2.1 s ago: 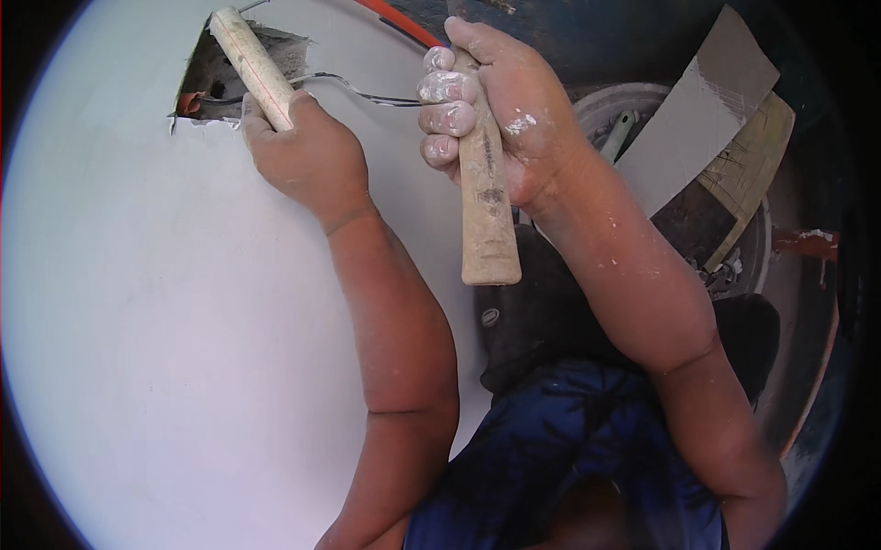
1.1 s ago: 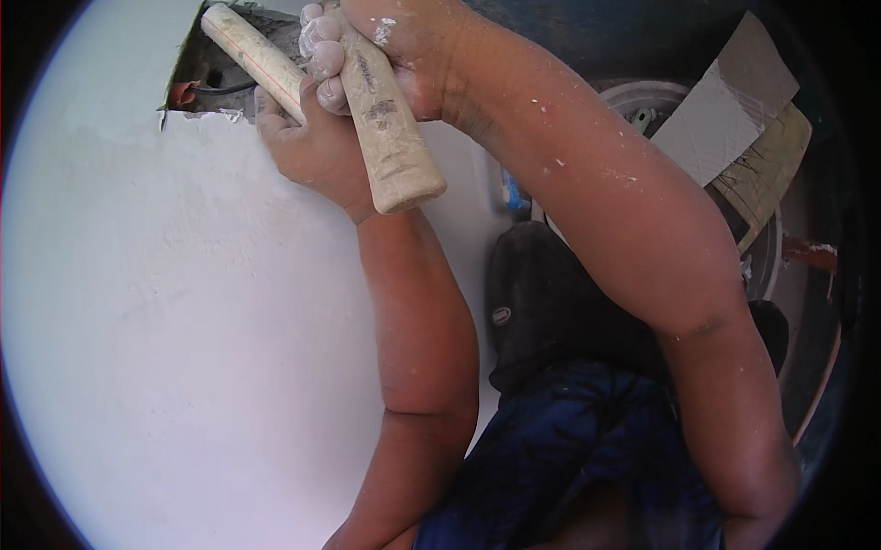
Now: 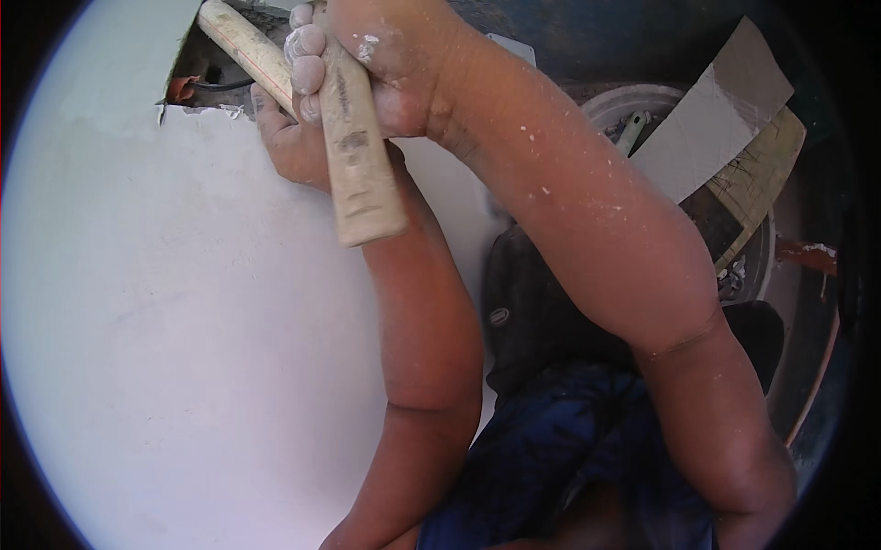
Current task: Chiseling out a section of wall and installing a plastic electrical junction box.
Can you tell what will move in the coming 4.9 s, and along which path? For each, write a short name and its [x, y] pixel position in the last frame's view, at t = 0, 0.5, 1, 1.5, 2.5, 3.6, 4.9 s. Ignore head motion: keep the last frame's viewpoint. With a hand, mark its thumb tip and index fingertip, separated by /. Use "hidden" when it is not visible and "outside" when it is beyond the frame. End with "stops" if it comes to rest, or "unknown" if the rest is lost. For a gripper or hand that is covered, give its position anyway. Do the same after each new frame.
claw hammer with wooden handle: [341, 58] [324, 82] [280, 94] [317, 76] [529, 98] [626, 144] [707, 193]
chisel with cream pipe handle: [259, 55] [225, 83] [213, 80] [223, 82] [283, 67] [529, 157] [610, 230]
left hand: [259, 93]/[279, 57] [252, 121]/[254, 86] [262, 96]/[256, 61] [264, 97]/[265, 61] [316, 100]/[288, 97] [511, 193]/[505, 185] [576, 223]/[559, 208]
right hand: outside/[270, 17] outside/[294, 24] [227, 4]/[222, 42] outside/[259, 27] [491, 36]/[501, 75] [590, 140]/[595, 158] [707, 199]/[710, 192]

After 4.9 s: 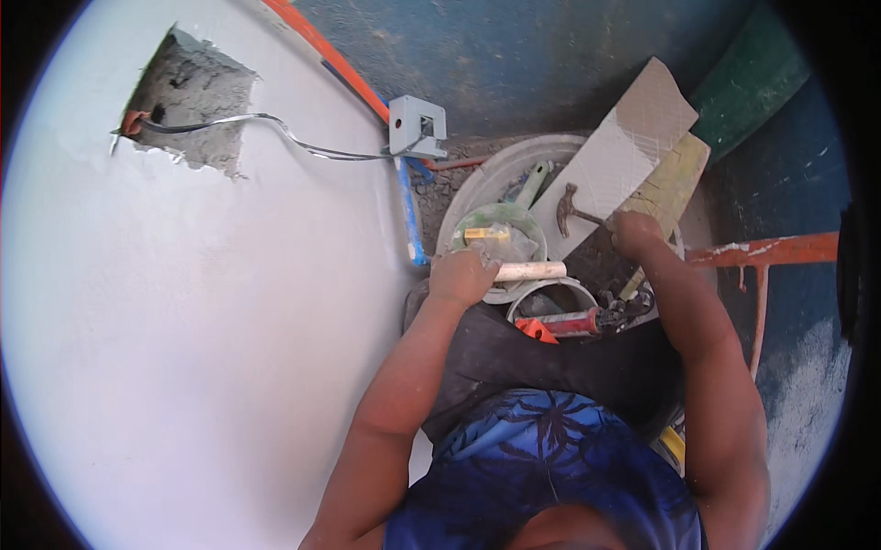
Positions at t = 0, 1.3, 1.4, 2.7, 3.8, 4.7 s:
claw hammer with wooden handle: [613, 227] [558, 256] [558, 256] [558, 256] hidden hidden
chisel with cream pipe handle: [520, 272] [502, 261] stops
gray plastic junction box: [417, 128] [417, 128] [417, 128] [469, 168] [501, 187] [281, 129]
black electrical wires: [286, 132] [286, 132] [286, 132] [281, 206] [293, 258] [320, 192]
left hand: [487, 267]/[470, 255] [464, 257]/[447, 251] [465, 256]/[448, 251] [439, 221]/[430, 198] [498, 234]/[457, 217] [279, 141]/[229, 169]
right hand: [614, 232]/[616, 226] [256, 99]/[275, 89] [294, 81]/[308, 77] [487, 160]/[496, 144] [518, 153]/[482, 162] [400, 232]/[421, 90]

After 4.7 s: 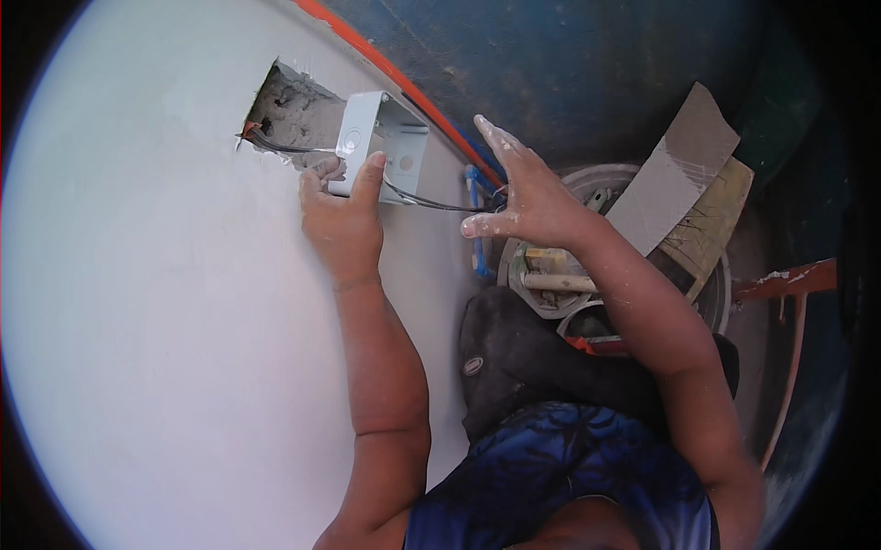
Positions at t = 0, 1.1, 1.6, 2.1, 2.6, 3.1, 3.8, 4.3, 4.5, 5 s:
gray plastic junction box: [380, 147] [333, 118] [291, 114] [297, 108] [298, 108] [303, 103] [308, 106] [311, 104] [312, 102] [357, 101]
black electrical wires: [406, 195] [368, 129] [419, 153] [406, 163] [409, 161] [412, 159] [394, 152] stops
left hand: [378, 155]/[339, 171] [494, 170]/[498, 150] [505, 175]/[489, 161] [492, 182]/[476, 167] [497, 178]/[482, 166] [465, 167]/[476, 161] [492, 151]/[493, 140] [418, 213]/[409, 210] [282, 117]/[281, 107] [322, 50]/[314, 43]
right hand: [465, 234]/[489, 124] [342, 178]/[372, 63] [302, 164]/[322, 59] [290, 155]/[323, 73] [288, 159]/[329, 70] [319, 166]/[327, 71] [321, 174]/[326, 80] [319, 173]/[324, 80] [318, 173]/[323, 84] [359, 166]/[365, 107]

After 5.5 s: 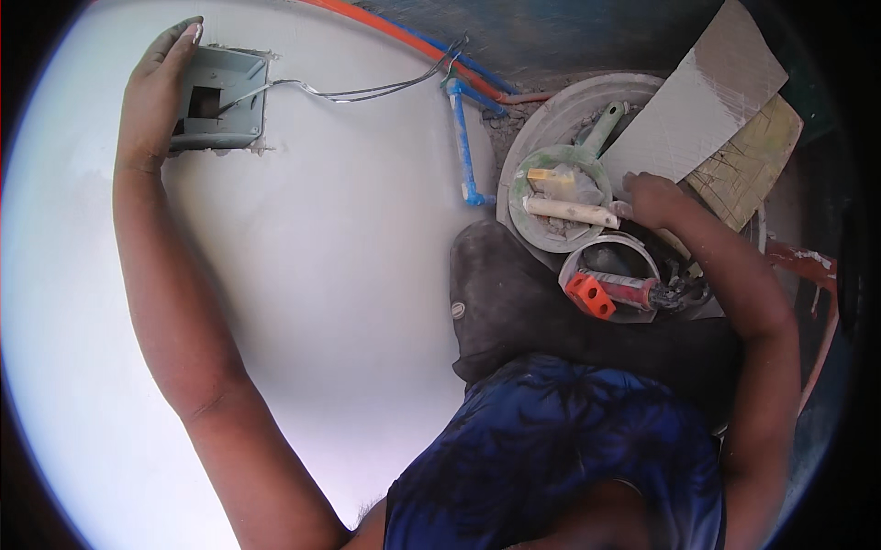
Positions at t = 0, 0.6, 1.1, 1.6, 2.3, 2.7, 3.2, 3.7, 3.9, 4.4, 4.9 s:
claw hammer with wooden handle: [658, 231] [658, 231] [655, 217] [656, 190] [311, 42] [259, 73] [261, 69] [254, 70] [255, 81] [258, 75] [278, 130]
gray plastic junction box: [218, 99] [204, 106] [217, 99] [207, 103] [211, 90] [202, 105] [203, 103] [207, 91] [210, 89] [207, 99] [198, 111]
left hand: [188, 28]/[193, 22] [146, 44]/[161, 24] [124, 69]/[146, 45] [125, 88]/[155, 77] [105, 135]/[116, 123] [100, 138]/[118, 126] [95, 142]/[111, 123] [159, 96]/[172, 94] [152, 95]/[169, 95] [131, 117]/[155, 100] [283, 143]/[300, 121]
right hand: [617, 208]/[628, 193] [632, 203]/[632, 204] [657, 216]/[656, 201] [679, 206]/[678, 187] [313, 61]/[335, 57] [255, 87]/[281, 78] [258, 83]/[286, 74] [259, 81]/[287, 76] [253, 93]/[281, 81] [255, 77]/[287, 65] [322, 122]/[338, 121]

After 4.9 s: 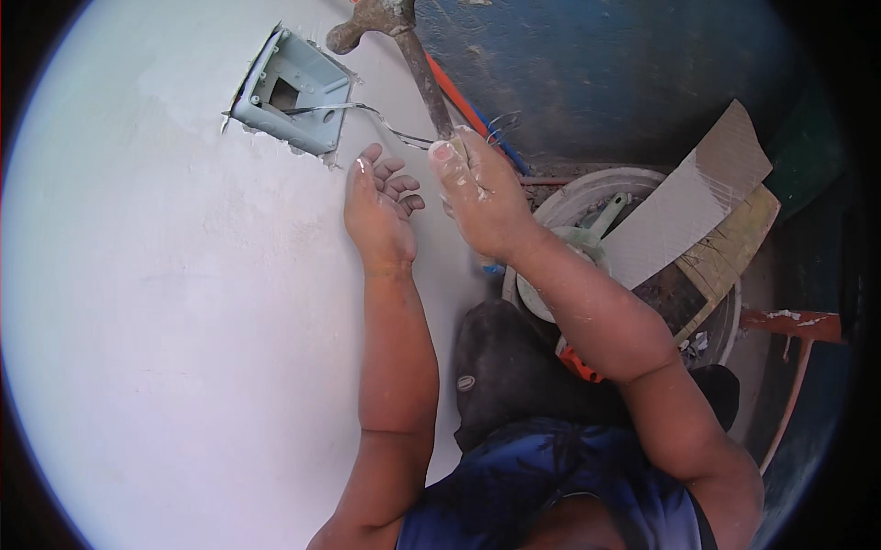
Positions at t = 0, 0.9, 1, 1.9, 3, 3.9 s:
claw hammer with wooden handle: [452, 143] [398, 153] [436, 173] [531, 234] [416, 293] [337, 246]
gray plastic junction box: [293, 94] [293, 94] [293, 94] [307, 94] [313, 83] [312, 78]
left hand: [358, 164]/[375, 150] [438, 230]/[440, 222] [401, 224]/[406, 216] [316, 11]/[315, 5] outside/[346, 18] outside/[366, 19]
right hand: [429, 155]/[430, 160] [371, 164]/[392, 178] [416, 176]/[430, 191] [511, 220]/[499, 244] [389, 271]/[389, 292] [297, 253]/[337, 259]

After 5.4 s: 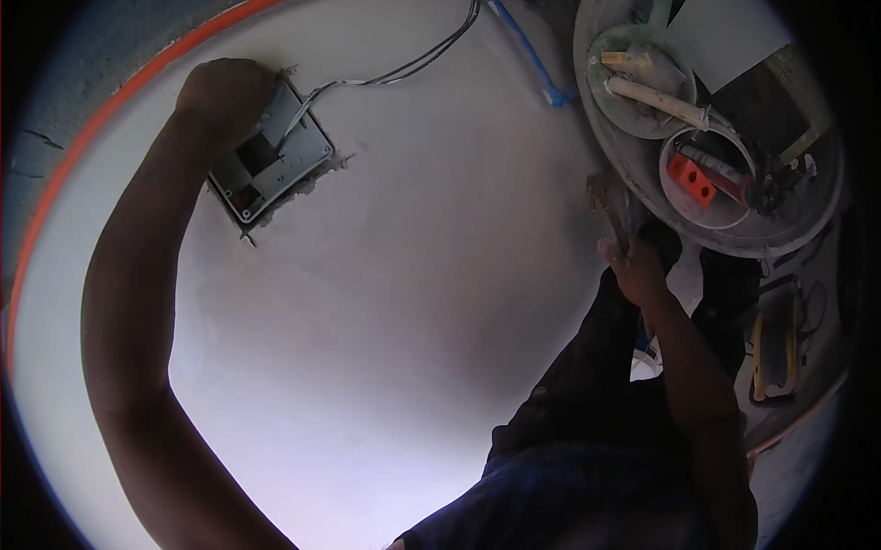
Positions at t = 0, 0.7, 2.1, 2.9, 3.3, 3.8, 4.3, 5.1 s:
claw hammer with wooden handle: [626, 250] [617, 251] [656, 251] [667, 254] [663, 247] [666, 247] [681, 254] [667, 256]
left hand: [245, 97]/[247, 91] [304, 181]/[279, 156] [231, 93]/[250, 107] [271, 65]/[300, 93] [254, 79]/[274, 105] [250, 87]/[274, 118] [245, 96]/[270, 123] [263, 83]/[291, 104]
right hand: [603, 244]/[615, 249] [596, 243]/[609, 248] [633, 234]/[637, 239] [649, 238]/[652, 238] [643, 236]/[646, 247] [646, 236]/[650, 245] [661, 234]/[665, 254] [652, 249]/[658, 272]

